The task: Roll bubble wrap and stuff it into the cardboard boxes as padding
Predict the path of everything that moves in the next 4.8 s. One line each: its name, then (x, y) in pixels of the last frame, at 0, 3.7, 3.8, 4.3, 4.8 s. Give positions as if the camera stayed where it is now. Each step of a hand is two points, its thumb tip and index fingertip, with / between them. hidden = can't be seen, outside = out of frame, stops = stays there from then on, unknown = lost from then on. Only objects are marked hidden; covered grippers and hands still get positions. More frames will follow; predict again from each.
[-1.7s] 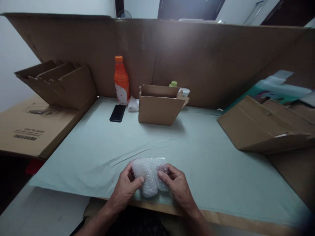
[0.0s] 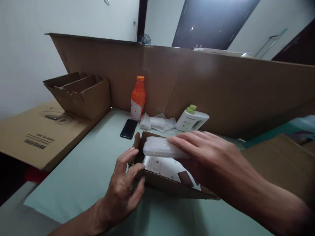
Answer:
bubble wrap sheet: (162, 147) (198, 191) stops
cardboard box with white carton: (172, 174) (151, 186) (149, 180) (171, 186) (111, 148)
left hand: (136, 173)/(144, 167) (130, 197)/(129, 181) (127, 199)/(124, 187) (127, 213)/(126, 157) (86, 181)/(74, 147)
right hand: (183, 163)/(181, 151) (179, 216)/(179, 194) (171, 210)/(171, 188) (185, 209)/(187, 194) (130, 159)/(135, 147)

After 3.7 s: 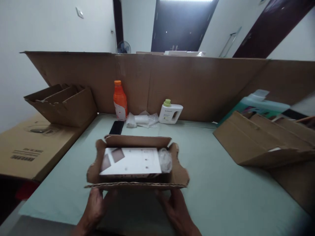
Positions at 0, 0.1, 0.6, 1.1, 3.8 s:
cardboard box with white carton: (137, 168) (135, 164) (155, 167) (101, 143) hidden
cardboard box with tissue packs: (244, 141) (244, 141) (244, 141) hidden (232, 155)
left hand: (120, 180)/(119, 170) (117, 183)/(116, 176) (118, 193)/(115, 151) (80, 174)/(66, 149) (139, 189)/(145, 180)
right hand: (159, 186)/(162, 171) (153, 183)/(154, 168) (169, 183)/(172, 173) (117, 150)/(122, 141) (249, 164)/(244, 163)

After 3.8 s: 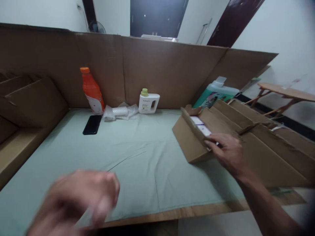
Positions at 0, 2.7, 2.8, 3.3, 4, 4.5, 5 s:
cardboard box with tissue packs: (194, 134) (117, 140) (118, 137) (133, 127) stops
bubble wrap sheet: hidden (175, 144) (175, 144) (175, 144) (169, 147) (150, 173) (130, 170)
left hand: (104, 182)/(115, 171) (106, 155)/(102, 151) (106, 153)/(103, 150) (119, 140)/(117, 136) (122, 178)/(122, 165) (126, 182)/(126, 181) (107, 148)/(103, 137)
right hand: (207, 139)/(204, 139) (161, 152)/(161, 139) (147, 156)/(148, 139) (148, 140)/(148, 133) (174, 147)/(170, 147) (178, 161)/(176, 160) (158, 149)/(159, 142)

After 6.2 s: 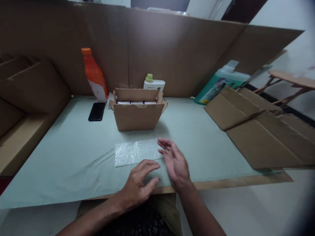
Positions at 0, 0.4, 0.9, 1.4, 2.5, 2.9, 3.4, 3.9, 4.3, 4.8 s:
cardboard box with tissue packs: (138, 111) (138, 111) (138, 111) (138, 111) (138, 111) (138, 111) (138, 111) (141, 120) stops
left hand: (154, 175)/(159, 165) (160, 183)/(163, 170) (158, 193)/(168, 186) (160, 196)/(168, 188) (164, 199)/(170, 183) (171, 215)/(174, 189) (123, 135)/(113, 119) (120, 140)/(114, 127) (119, 156)/(118, 159) (120, 162)/(115, 149)
right hand: (173, 144)/(165, 141) (158, 142)/(150, 144) (157, 151)/(148, 153) (158, 152)/(150, 155) unknown

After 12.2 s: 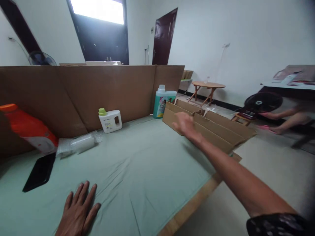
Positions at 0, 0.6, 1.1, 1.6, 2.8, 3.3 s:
cardboard box with red packets: (178, 117) (161, 129) (128, 162) (123, 150) (115, 133) (102, 139)
folded bubble wrap sheet: (84, 142) (84, 142) (84, 142) (84, 142) (69, 186) (72, 216)
left hand: (96, 203)/(95, 185) (97, 201)/(96, 182) (111, 196)/(99, 173) (105, 182)/(99, 164) (52, 191)/(66, 181) (69, 212)/(52, 196)
right hand: (174, 123)/(173, 117) (170, 127)/(169, 128) (158, 174)/(156, 158) (144, 161)/(144, 157) (131, 148)/(133, 142) (84, 223)/(73, 217)

